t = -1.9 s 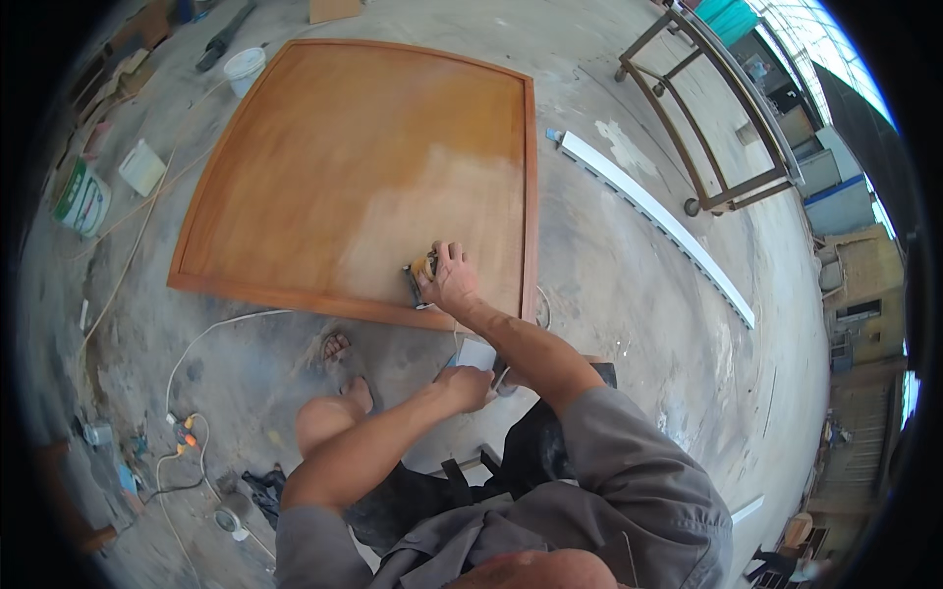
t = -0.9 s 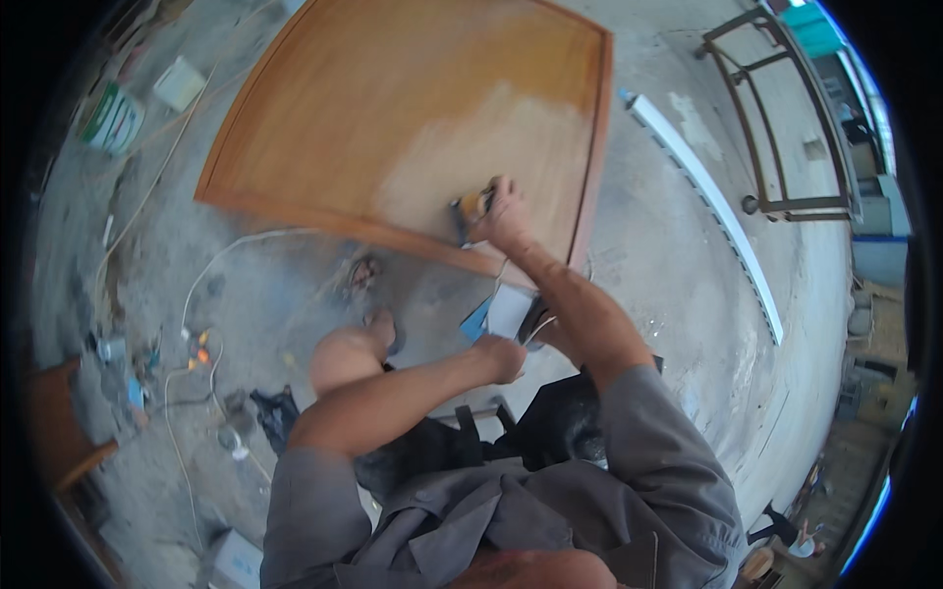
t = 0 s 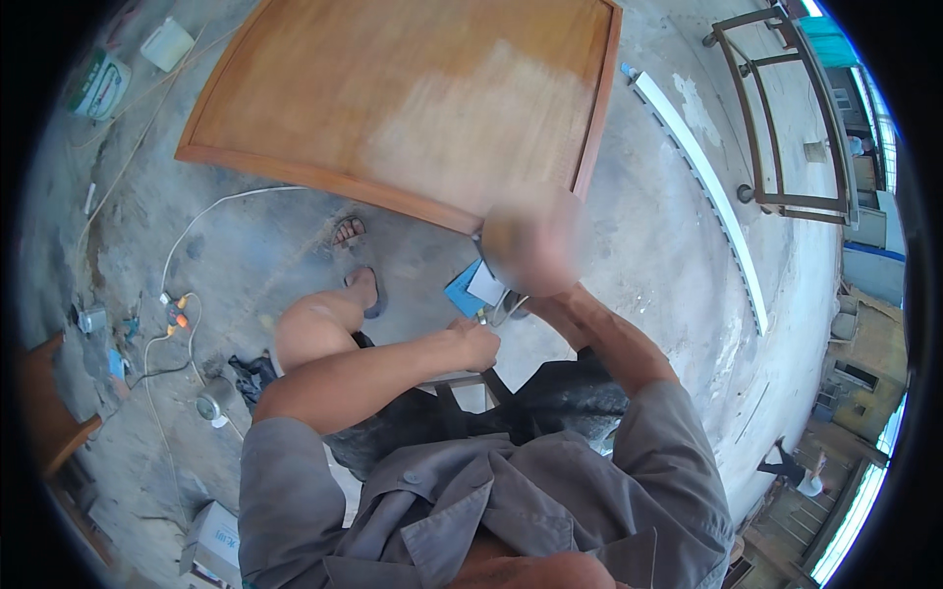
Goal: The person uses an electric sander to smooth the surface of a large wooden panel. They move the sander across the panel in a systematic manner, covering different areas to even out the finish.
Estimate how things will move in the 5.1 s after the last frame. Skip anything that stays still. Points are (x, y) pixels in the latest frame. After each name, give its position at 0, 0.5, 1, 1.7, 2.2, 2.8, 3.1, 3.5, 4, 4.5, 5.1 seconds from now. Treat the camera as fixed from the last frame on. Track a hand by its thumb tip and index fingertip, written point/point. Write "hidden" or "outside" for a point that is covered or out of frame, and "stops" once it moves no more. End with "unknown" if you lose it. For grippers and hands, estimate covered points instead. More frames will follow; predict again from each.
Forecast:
yellow corded electric sander: (508, 243) (493, 240) (523, 250) (395, 209) (402, 204) (512, 244) (567, 234) (589, 142) (589, 147) (568, 239) (558, 264)
left hand: (490, 363)/(479, 355) (484, 360)/(473, 347) (483, 375)/(477, 366) (500, 347)/(503, 342) (491, 368)/(496, 360) (489, 360)/(478, 347) (485, 277)/(481, 257) (398, 137)/(387, 110) unknown
right hand: (505, 251)/(519, 220) (479, 232)/(487, 220) (523, 259)/(529, 226) (397, 209)/(393, 173) (405, 207)/(411, 175) (512, 253)/(535, 229) (570, 232)/(593, 220) (596, 132)/(617, 126) (596, 140)/(616, 132) (571, 240)/(593, 225) (560, 269)/(582, 253)

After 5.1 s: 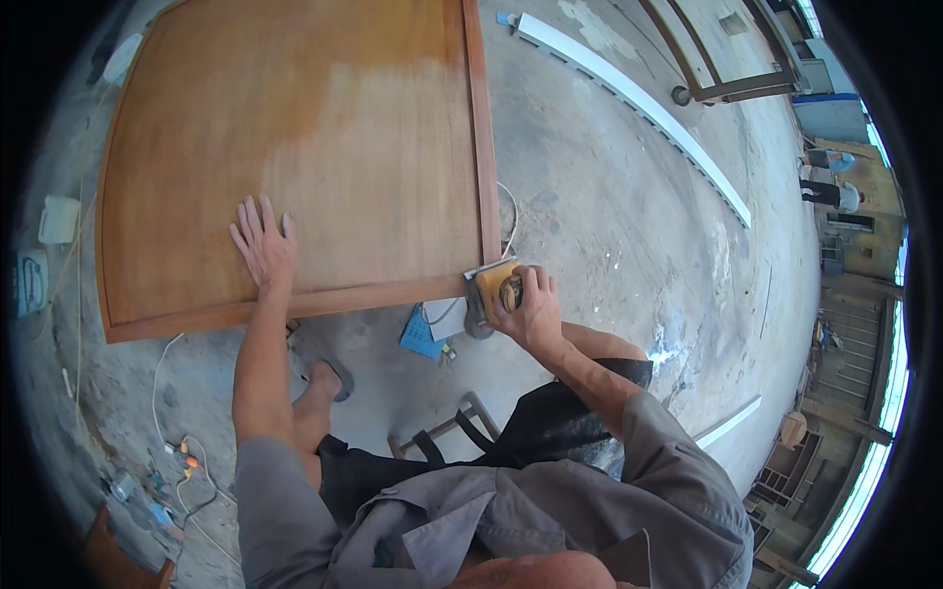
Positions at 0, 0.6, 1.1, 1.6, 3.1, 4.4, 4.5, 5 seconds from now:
yellow corded electric sander: (495, 290) (481, 110) (480, 112) (473, 231) (267, 245) (246, 269) (249, 267) (247, 239)
left hand: (284, 218)/(261, 195) (283, 223)/(261, 199) (289, 222)/(265, 197) (288, 218)/(257, 196) (270, 240)/(250, 215) (242, 260)/(223, 249) (245, 260)/(226, 248) (246, 227)/(227, 218)
right hand: (499, 294)/(517, 267) (483, 92)/(502, 75) (484, 98)/(501, 79) (476, 229)/(493, 199) (280, 230)/(284, 214) (402, 425)/(395, 415) stops

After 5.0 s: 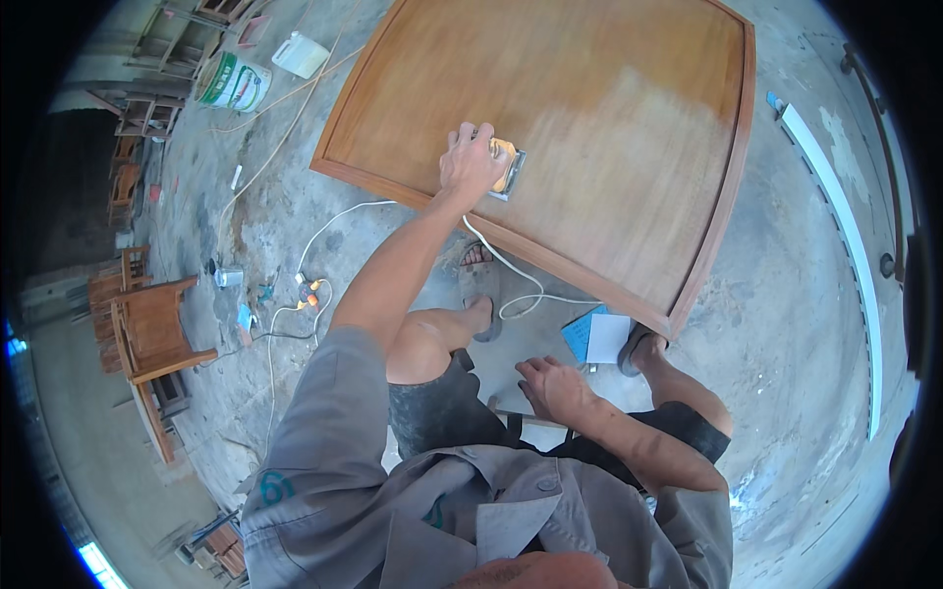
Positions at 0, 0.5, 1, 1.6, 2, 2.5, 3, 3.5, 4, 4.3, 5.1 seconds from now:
yellow corded electric sander: (498, 165) (490, 158) (472, 177) (477, 161) (467, 154) (458, 175) (479, 156) (480, 151) (485, 185) (502, 147) (518, 166)
left hand: (502, 155)/(489, 138) (494, 145)/(481, 129) (472, 166)/(460, 150) (478, 149)/(464, 134) (468, 140)/(455, 125) (455, 165)/(446, 151) (478, 143)/(466, 128) (480, 138)/(469, 121) (484, 173)/(473, 155) (502, 135)/(491, 118) (519, 156)/(508, 138)
right hand: (526, 389)/(523, 371) (527, 395)/(528, 384) (532, 394)/(532, 380) (537, 392)/(538, 378) (540, 396)/(541, 384) stops

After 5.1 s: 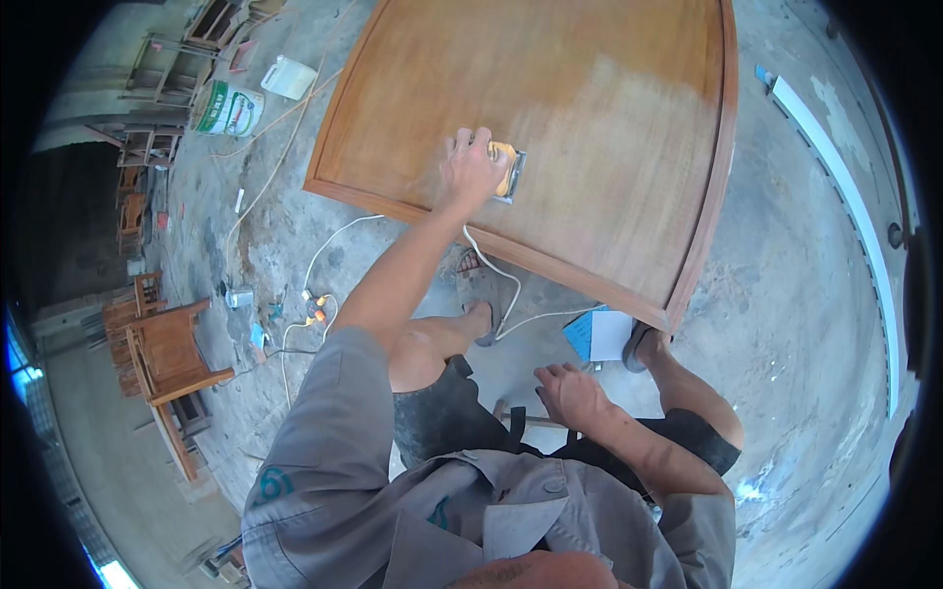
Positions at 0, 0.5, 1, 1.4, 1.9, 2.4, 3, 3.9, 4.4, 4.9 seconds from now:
yellow corded electric sander: (500, 169) (501, 169) (518, 109) (494, 170) (523, 86) (501, 149) (508, 86) (480, 134) (485, 165) (506, 144)
left hand: (499, 158)/(487, 142) (500, 159)/(488, 140) (523, 91)/(507, 77) (490, 158)/(479, 143) (528, 63)/(513, 49) (501, 138)/(489, 120) (512, 66)/(498, 52) (477, 118)/(465, 105) (485, 154)/(471, 137) (507, 130)/(493, 115)
right hand: (542, 394)/(545, 382) (540, 401)/(538, 384) (547, 403)/(544, 387) (541, 410)/(538, 395) (552, 416)/(549, 394) (541, 411)/(536, 391) (545, 427)/(542, 402) (544, 432)/(538, 406) (541, 420)/(536, 400) (547, 416)/(547, 400)

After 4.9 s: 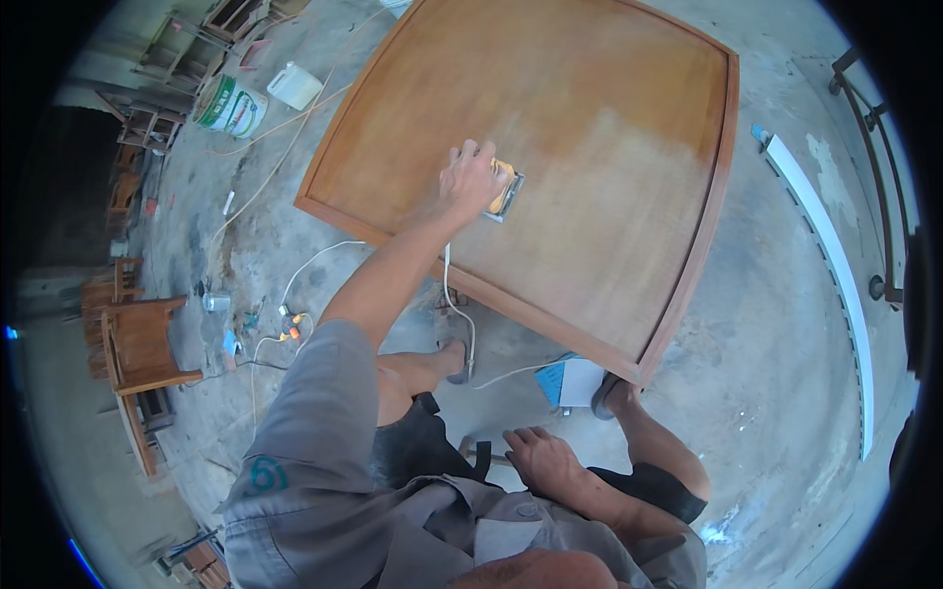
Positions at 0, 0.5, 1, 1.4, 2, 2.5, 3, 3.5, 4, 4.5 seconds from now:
yellow corded electric sander: (498, 187) (488, 213) (537, 119) (512, 196) (568, 126) (550, 195) (561, 122) (532, 185) (551, 119) (535, 176)
left hand: (501, 173)/(490, 156) (489, 200)/(479, 183) (550, 98)/(535, 82) (515, 187)/(503, 165) (582, 104)/(568, 89) (554, 182)/(544, 161) (575, 103)/(561, 85) (536, 170)/(526, 147) (562, 100)/(548, 83) (540, 163)/(528, 140)
right hand: (513, 458)/(514, 442) (504, 464)/(501, 441) (517, 463)/(514, 441) (511, 461)/(507, 436) (512, 469)/(509, 441) (511, 476)/(507, 448) (507, 482)/(504, 453) (503, 482)/(501, 455) (508, 480)/(505, 453) (503, 489)/(495, 458)

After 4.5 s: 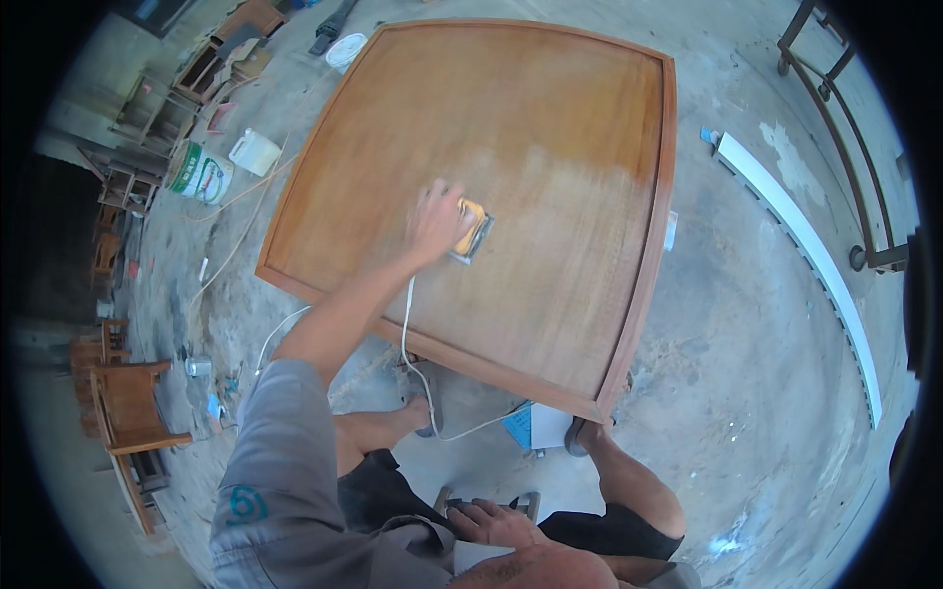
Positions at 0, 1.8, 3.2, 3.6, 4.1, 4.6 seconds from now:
yellow corded electric sander: (469, 228) (512, 239) (482, 242) (509, 215) (481, 281) (489, 269)
left hand: (471, 215)/(458, 193) (520, 221)/(511, 200) (484, 230)/(471, 211) (517, 190)/(503, 173) (482, 269)/(472, 248) (499, 262)/(487, 238)
right hand: (468, 538)/(456, 510) (471, 540)/(465, 506) (472, 531)/(462, 502) (481, 523)/(473, 495) (478, 528)/(469, 501) (479, 491)/(474, 450)

